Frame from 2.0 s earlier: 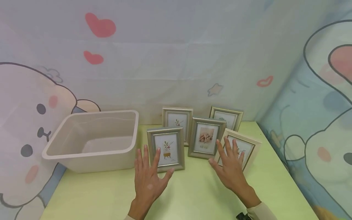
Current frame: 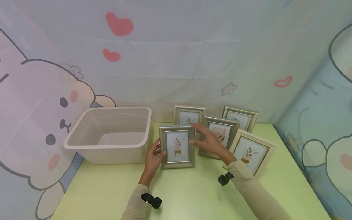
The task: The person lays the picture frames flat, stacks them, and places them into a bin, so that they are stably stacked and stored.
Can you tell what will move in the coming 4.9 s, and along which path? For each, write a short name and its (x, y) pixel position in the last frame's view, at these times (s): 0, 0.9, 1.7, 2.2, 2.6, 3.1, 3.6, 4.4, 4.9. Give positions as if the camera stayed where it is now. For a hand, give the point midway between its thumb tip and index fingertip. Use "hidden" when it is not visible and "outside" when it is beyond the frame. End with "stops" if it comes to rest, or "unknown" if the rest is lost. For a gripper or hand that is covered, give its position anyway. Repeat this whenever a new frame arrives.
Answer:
silver frame with potted plant picture: (178, 147) (177, 147) (181, 153) (182, 161) (182, 168) (182, 172) (184, 173) (187, 168) (187, 165)
left hand: (162, 143) (161, 143) (163, 145) (166, 148) (169, 152) (171, 152) (174, 151) (169, 146) (167, 144)
right hand: (189, 131) (186, 127) (193, 131) (197, 141) (199, 149) (201, 154) (204, 159) (208, 159) (209, 158)

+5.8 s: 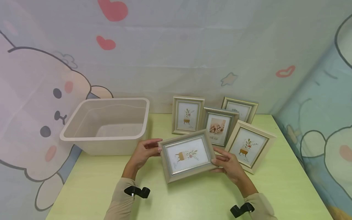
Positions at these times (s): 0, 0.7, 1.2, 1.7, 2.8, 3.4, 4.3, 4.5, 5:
silver frame with potted plant picture: (188, 156) (186, 162) (184, 168) (184, 173) stops
left hand: (162, 144) (162, 147) (160, 152) (162, 154) (164, 154) (164, 155) (168, 143) (176, 140) (196, 142)
right hand: (208, 152) (207, 159) (205, 166) (204, 174) (205, 176) (206, 176) (225, 153) (234, 145) (253, 132)

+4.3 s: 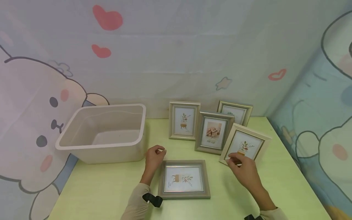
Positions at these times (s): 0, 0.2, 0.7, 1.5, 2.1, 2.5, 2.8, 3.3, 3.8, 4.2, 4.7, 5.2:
cream frame with potted plant picture: (244, 149) (244, 149) (244, 149) (244, 149) (244, 150) (244, 150) (245, 150) (246, 155) (241, 160) (232, 160) (223, 163) (219, 169)
left hand: (166, 148) (174, 145) (194, 146) (213, 145) (221, 146) (221, 145) (222, 146) (224, 148) (216, 152) (208, 152) (199, 152) (195, 154)
right hand: (223, 156) (230, 148) (249, 134) (258, 132) (253, 134) (252, 134) (253, 134) (257, 138) (256, 143) (249, 148) (240, 154) (236, 158)

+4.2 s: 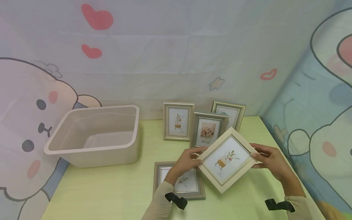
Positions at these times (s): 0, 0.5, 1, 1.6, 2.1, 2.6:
cream frame with potted plant picture: (227, 160) (218, 164) (214, 169) (214, 164) (211, 157) (207, 157)
left hand: (202, 152) (194, 152) (190, 155) (189, 148) (187, 143) (182, 143)
right hand: (243, 147) (235, 154) (231, 158) (232, 155) (230, 152) (226, 152)

